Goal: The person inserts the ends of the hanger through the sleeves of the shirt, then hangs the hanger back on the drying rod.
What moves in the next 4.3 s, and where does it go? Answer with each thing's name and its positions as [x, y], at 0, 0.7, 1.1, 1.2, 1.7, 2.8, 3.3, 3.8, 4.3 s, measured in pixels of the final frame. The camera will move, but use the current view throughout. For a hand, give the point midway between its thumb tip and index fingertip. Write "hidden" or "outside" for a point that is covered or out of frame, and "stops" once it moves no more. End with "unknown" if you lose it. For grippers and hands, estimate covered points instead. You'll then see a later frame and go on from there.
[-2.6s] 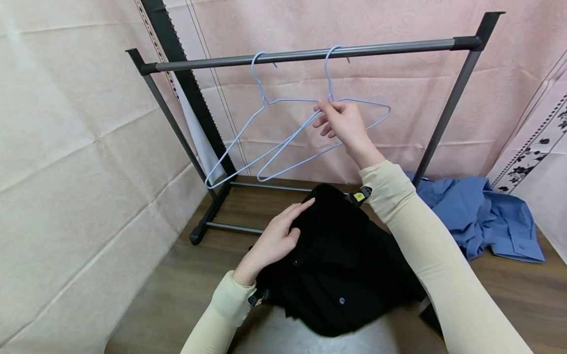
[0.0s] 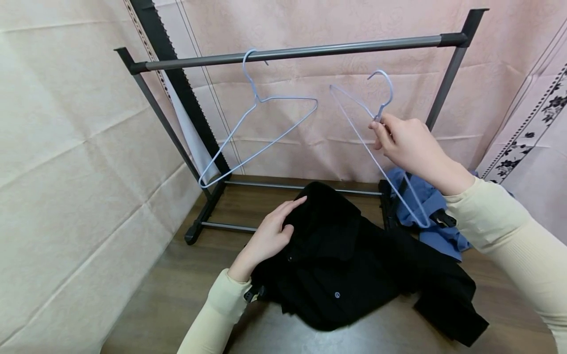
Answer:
light blue wire hanger: [377, 121] [398, 127] [410, 134] [412, 137] [412, 161] [368, 190] [358, 195] [359, 199] [367, 199]
left hand: [296, 210] [297, 211] [296, 210] [296, 210] [292, 206] [306, 200] [315, 199] [349, 209] [324, 197]
right hand: [373, 131] [395, 128] [403, 138] [407, 141] [411, 162] [365, 193] [354, 197] [355, 201] [362, 197]

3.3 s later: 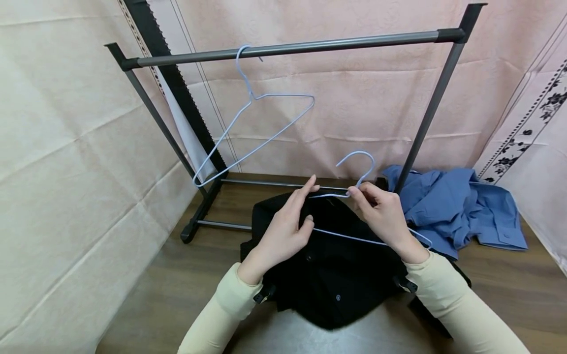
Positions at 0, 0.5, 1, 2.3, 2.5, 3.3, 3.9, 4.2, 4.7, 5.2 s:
light blue wire hanger: [353, 194] [354, 198] [362, 198] [360, 203] [357, 206] [353, 214] [331, 188] [331, 185] [326, 177] [305, 167]
black button-up shirt: [333, 264] [336, 268] [336, 264] [335, 267] [336, 268] [334, 269] [333, 257] [332, 256] [326, 255] [326, 252]
left hand: [310, 198] [344, 208] [318, 197] [318, 210] [326, 215] [314, 225] [292, 209] [293, 205] [290, 201] [272, 192]
right hand: [350, 196] [351, 200] [358, 196] [353, 204] [350, 206] [376, 193] [411, 194] [370, 206] [336, 232] [358, 219]

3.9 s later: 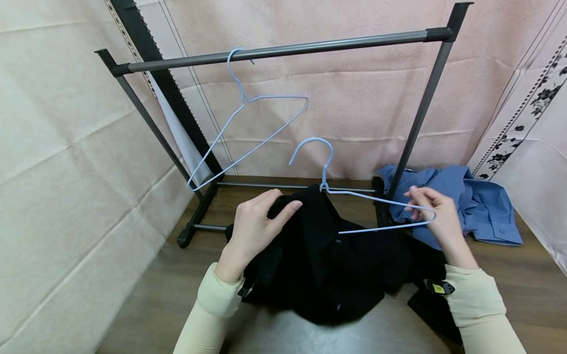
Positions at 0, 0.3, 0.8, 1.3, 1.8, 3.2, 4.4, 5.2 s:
light blue wire hanger: [324, 189] [324, 186] [318, 178] [298, 169] [296, 177] [302, 192] [309, 195] [361, 110]
black button-up shirt: [328, 258] [327, 257] [322, 256] [322, 253] [328, 248] [335, 250] [331, 255] [338, 208]
left hand: [286, 211] [286, 207] [284, 203] [266, 194] [262, 192] [270, 208] [270, 205] [261, 198]
right hand: [405, 193] [366, 206] [332, 232] [354, 219] [382, 199] [383, 209] [388, 228] [433, 187]

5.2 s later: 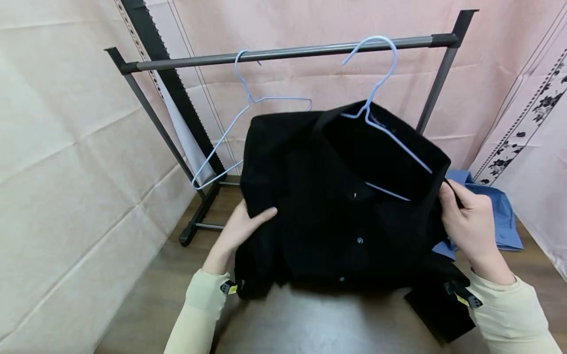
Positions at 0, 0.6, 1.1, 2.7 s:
light blue wire hanger: [366, 112] [382, 63] [349, 36] [329, 32]
black button-up shirt: [341, 208] [348, 173] [335, 163] [328, 157]
left hand: [265, 198] [293, 219] [304, 217] [297, 224]
right hand: [435, 189] [440, 158] [433, 137] [422, 113]

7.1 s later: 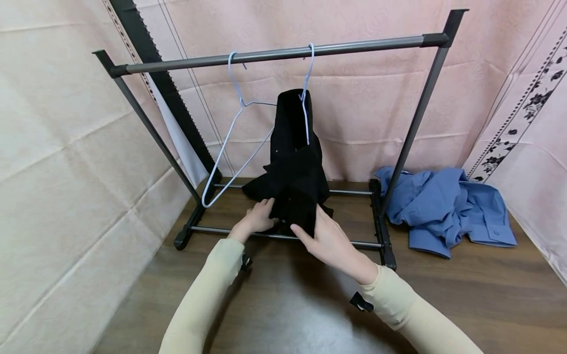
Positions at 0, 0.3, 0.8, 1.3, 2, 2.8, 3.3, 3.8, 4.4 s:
black button-up shirt: [296, 172] [301, 174] [313, 175] stops
blue button-up shirt: [443, 206] [443, 206] [443, 206] [443, 206] [443, 206] [437, 206] [447, 225] [455, 244] [459, 239]
left hand: [274, 207] [283, 218] [300, 245] [347, 262] [389, 220] [407, 211] [412, 225] [425, 234] [418, 229]
right hand: [295, 213] [307, 232] [325, 248] [346, 257] [432, 189] [446, 190] [454, 219] [455, 249] [453, 242]

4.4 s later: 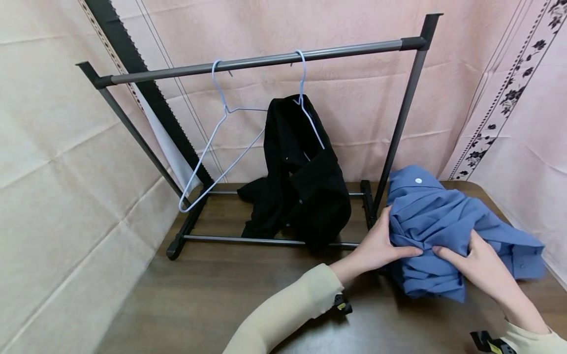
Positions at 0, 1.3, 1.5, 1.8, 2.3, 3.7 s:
blue button-up shirt: [445, 232] [383, 257] [377, 256] [381, 262] [373, 268] [382, 196]
left hand: [407, 225] [332, 234] [330, 243] [331, 254] [349, 273] [319, 169]
right hand: [441, 236] [367, 277] [381, 272] [401, 244] [379, 260] [486, 158]

